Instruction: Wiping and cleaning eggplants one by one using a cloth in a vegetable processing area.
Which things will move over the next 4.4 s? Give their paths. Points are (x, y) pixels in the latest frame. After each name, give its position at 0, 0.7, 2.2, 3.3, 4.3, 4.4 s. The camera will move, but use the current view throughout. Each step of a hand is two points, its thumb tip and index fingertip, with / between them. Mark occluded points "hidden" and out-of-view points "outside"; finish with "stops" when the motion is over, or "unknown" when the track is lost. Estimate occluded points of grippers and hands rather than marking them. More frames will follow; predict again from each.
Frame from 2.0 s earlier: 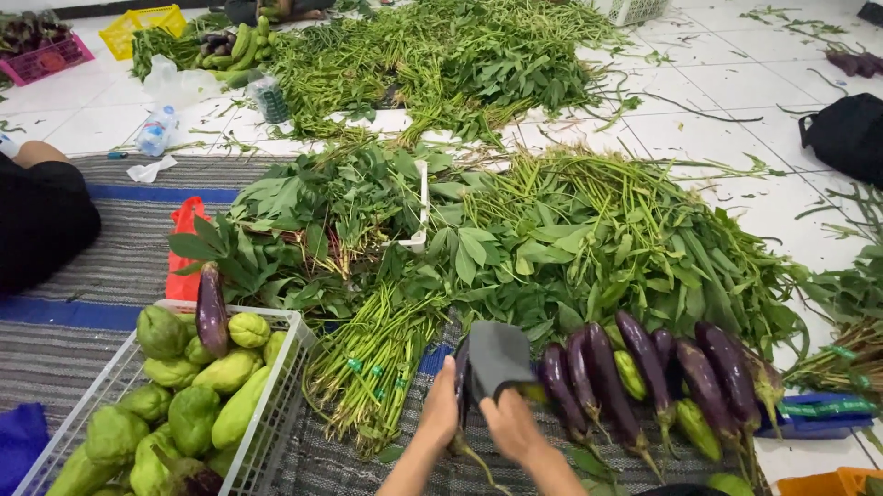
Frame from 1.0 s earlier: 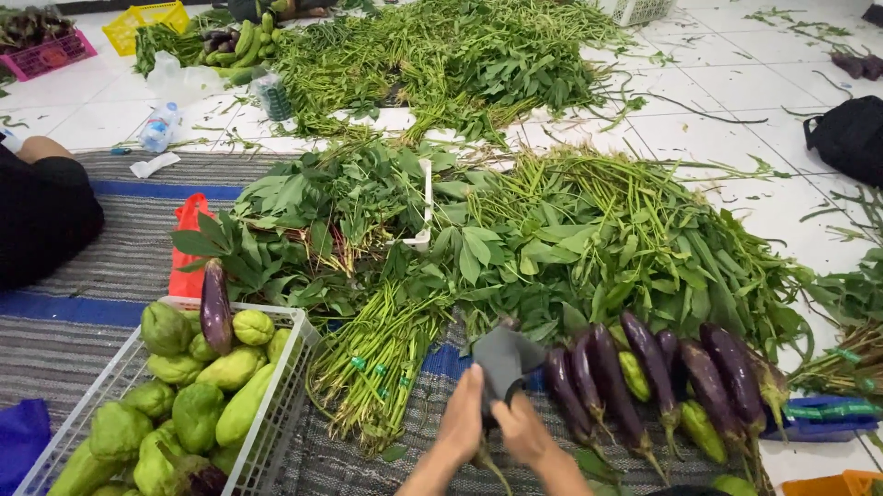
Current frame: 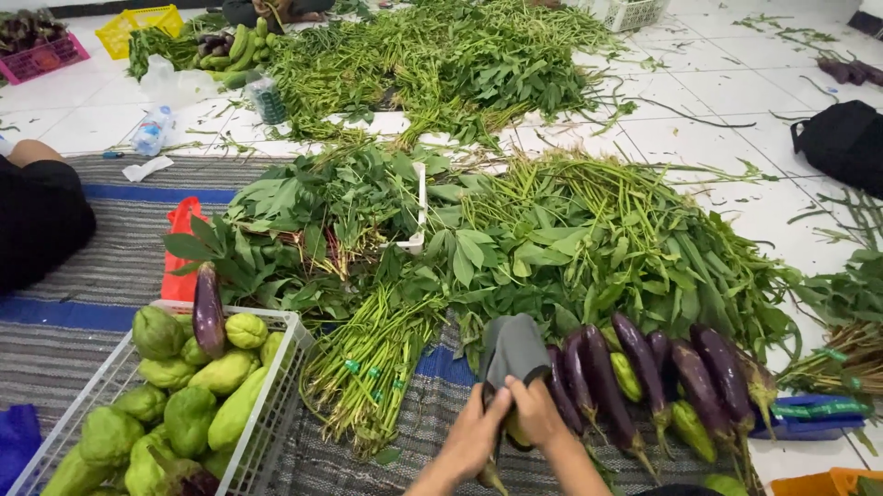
gray and yellow cloth: (515, 355) (493, 392) (477, 393) (482, 387) stops
long dark purple eggplant: (491, 402) (461, 356) (460, 371) (464, 380) stops
left hand: (505, 391)/(506, 387) (473, 378)/(473, 372) (457, 368)/(473, 376) (458, 371)/(477, 384) (466, 375)/(479, 388) (467, 376)/(479, 387)
right hand: (510, 383)/(497, 394) (500, 397)/(484, 388) (475, 405)/(457, 397) (480, 408)/(461, 395) (483, 405)/(465, 403) (483, 405)/(465, 403)

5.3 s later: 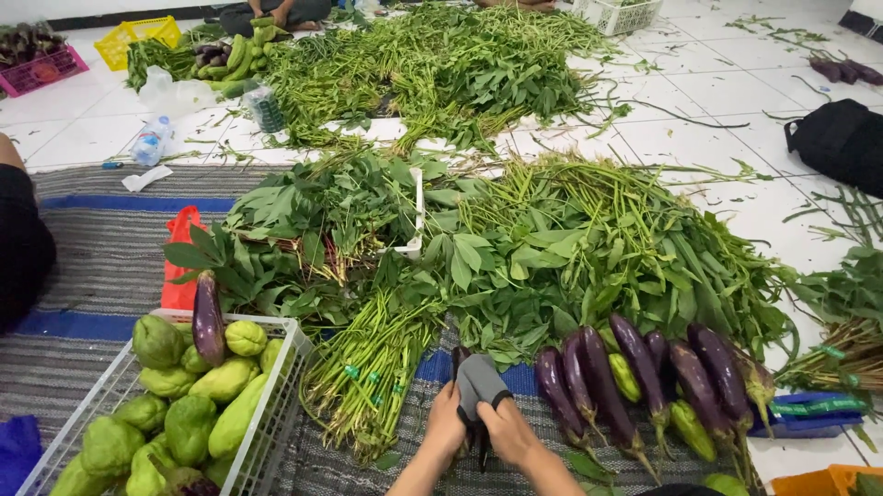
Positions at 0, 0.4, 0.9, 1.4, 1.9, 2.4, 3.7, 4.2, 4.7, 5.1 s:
gray and yellow cloth: (480, 389) (483, 384) (476, 392) (527, 367) (478, 366) (542, 401) (527, 358) (524, 363) (467, 369) (495, 344)
long dark purple eggplant: (462, 384) (464, 387) (461, 381) (511, 398) (515, 407) (520, 417) (481, 402) (502, 369) (458, 373) (470, 399)
left hand: (465, 380)/(472, 388) (468, 382)/(476, 383) (445, 366)/(472, 376) (504, 402)/(508, 388) (478, 391)/(484, 389) (507, 422)/(516, 398) (490, 407)/(492, 414) (485, 390)/(489, 370) (444, 364)/(470, 378) (460, 379)/(483, 400)
right hand: (479, 405)/(466, 408) (481, 402)/(469, 402) (468, 428)/(457, 406) (564, 357)/(540, 349) (468, 424)/(452, 389) (525, 361)/(518, 377) (486, 392)/(465, 385) (546, 351)/(515, 306) (440, 398)/(427, 364) (467, 373)/(464, 369)

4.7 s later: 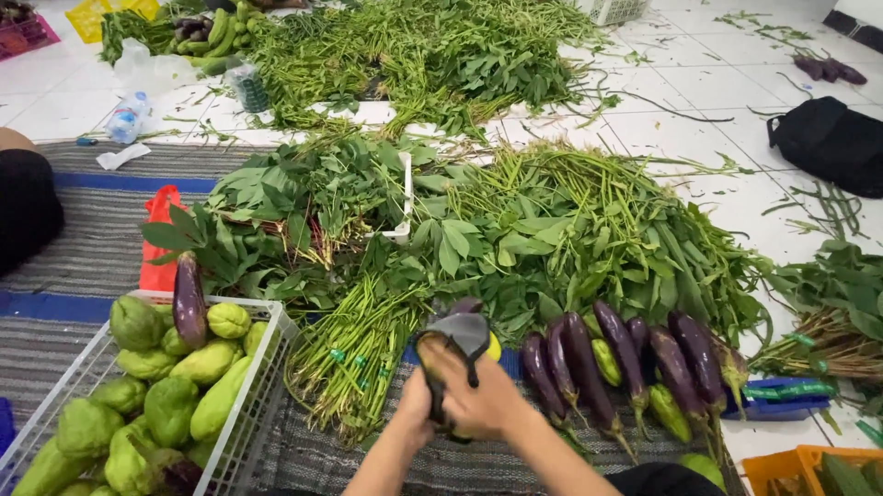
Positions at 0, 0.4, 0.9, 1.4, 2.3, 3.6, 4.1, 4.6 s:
gray and yellow cloth: (459, 353) (488, 329) (500, 347) (469, 363) (501, 331) (463, 365) (467, 370) (519, 368)
long dark purple eggplant: (450, 358) (461, 384) (484, 368) (433, 342) (477, 394) (439, 342) (442, 354) (490, 395)
left hand: (437, 349)/(462, 363) (451, 364)/(475, 385) (480, 372)/(490, 381) (435, 351)/(447, 343) (466, 364)/(490, 383) (423, 353)/(452, 362) (429, 358)/(457, 369) (486, 386)/(503, 384)
right hand: (433, 381)/(420, 348) (460, 357)/(457, 354) (528, 328)/(501, 312) (448, 387)/(439, 338) (481, 348)/(495, 309) (454, 392)/(435, 342) (452, 369)/(429, 390) (519, 336)/(501, 351)

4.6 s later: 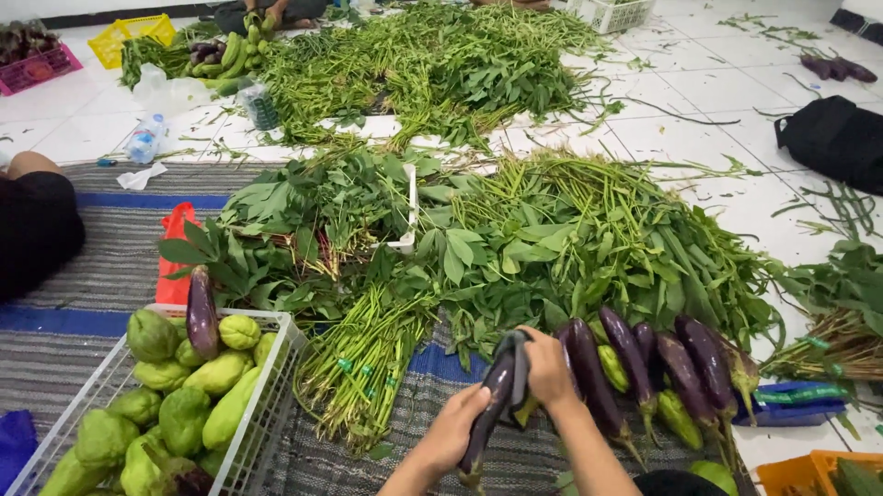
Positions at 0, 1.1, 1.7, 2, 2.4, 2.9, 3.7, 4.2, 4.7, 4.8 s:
gray and yellow cloth: (519, 375) (493, 375) (465, 355) (516, 398) (452, 369) (519, 395) (506, 466) stops
long dark purple eggplant: (490, 402) (484, 371) (468, 394) (483, 388) (429, 347) (487, 383) (441, 361) (542, 334) (646, 348) (636, 346)
left hand: (486, 393)/(504, 391) (464, 377)/(479, 378) (455, 370)/(473, 369) (469, 382)/(481, 388) (432, 360)/(457, 365) (471, 383)/(488, 391) (428, 361)/(440, 360) (497, 426)/(510, 405) (478, 422)/(485, 407) (477, 422)/(482, 407)
right hand: (518, 342)/(500, 358) (496, 353)/(511, 307) (467, 376)/(452, 337) (507, 344)/(501, 315) (444, 419)/(415, 386) (513, 339)/(507, 306) (482, 397)/(483, 393) (532, 358)/(543, 318) (640, 368)/(662, 349) (623, 378)/(647, 353)

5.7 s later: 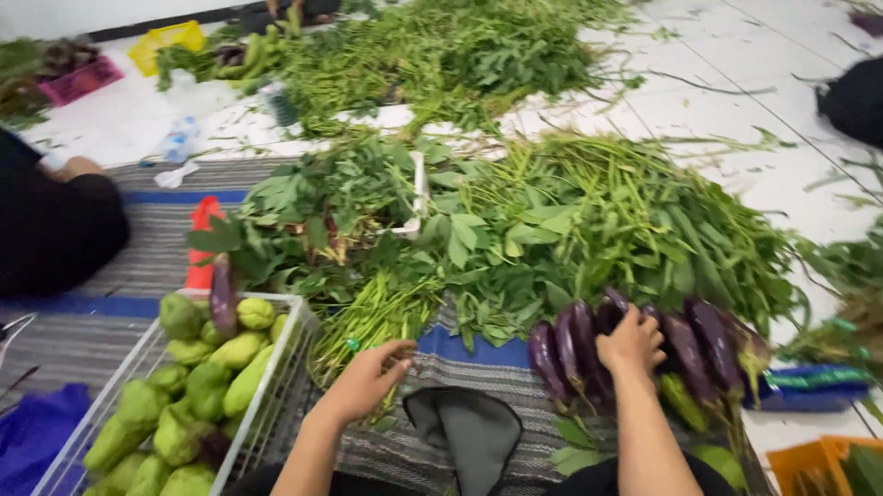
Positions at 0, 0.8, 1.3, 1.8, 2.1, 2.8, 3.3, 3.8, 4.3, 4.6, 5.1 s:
gray and yellow cloth: (466, 431) (401, 420) (396, 413) (379, 428) (410, 447) (464, 360) (482, 350) (443, 312) (451, 316) (422, 321) (348, 321)
long dark purple eggplant: (611, 331) (614, 351) stops
lighter purple eggplant: (222, 298) (216, 291) (211, 295) (193, 316) (217, 310) (403, 401) (412, 377) (432, 355) (425, 338) (465, 375) (418, 335)
left hand: (407, 366)/(415, 349) (224, 321)/(216, 305) (217, 320)/(192, 314) (182, 335)/(158, 317) (195, 325)/(152, 302) (356, 379)/(377, 372) (393, 340)/(421, 343) (409, 335)/(438, 335) (408, 330)/(432, 329) (451, 356)/(449, 335) (370, 333)/(404, 320)
right hand: (605, 338)/(632, 309) (467, 413)/(463, 383) (471, 424)/(465, 403) (451, 419)/(453, 420) (460, 408)/(460, 411) (516, 343)/(498, 338) (506, 319)/(495, 327) (477, 329)/(457, 340) (504, 330)/(499, 335) (461, 345)/(466, 313) (412, 407)/(396, 359)

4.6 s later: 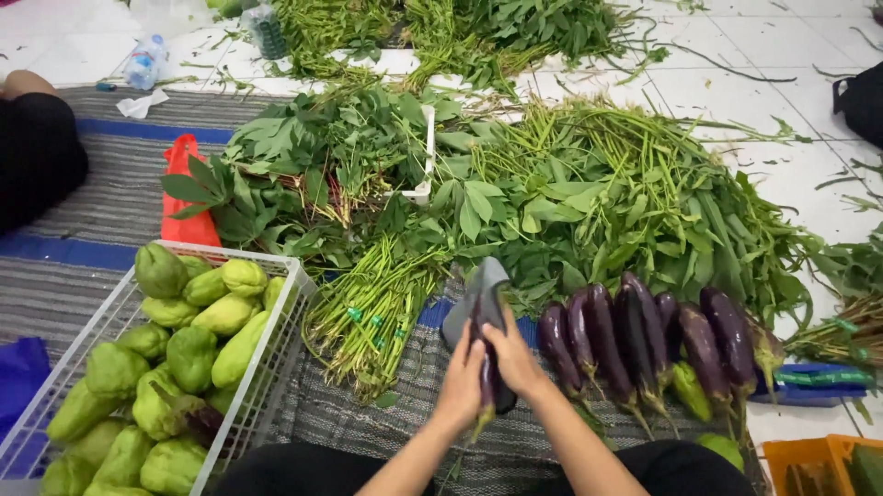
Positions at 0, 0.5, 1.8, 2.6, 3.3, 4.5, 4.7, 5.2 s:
gray and yellow cloth: (481, 317) (443, 324) (486, 323) (495, 330) (523, 343) (501, 331) (454, 308) (503, 285)
lighter purple eggplant: (484, 358) (432, 312) (469, 371) (468, 365) (497, 363) (472, 354) (444, 359) (482, 358)
left hand: (477, 341)/(471, 316) (389, 311)/(420, 296) (439, 331)/(482, 319) (441, 331)/(483, 308) (514, 390)/(507, 327) (477, 349)/(489, 352) (441, 333)/(456, 337) (470, 339)/(497, 358)
right hand: (485, 328)/(488, 292) (439, 397)/(420, 343) (477, 332)/(471, 283) (475, 326)/(478, 275) (531, 299)/(500, 300) (500, 316)/(504, 273) (452, 352)/(434, 311) (488, 302)/(489, 284)

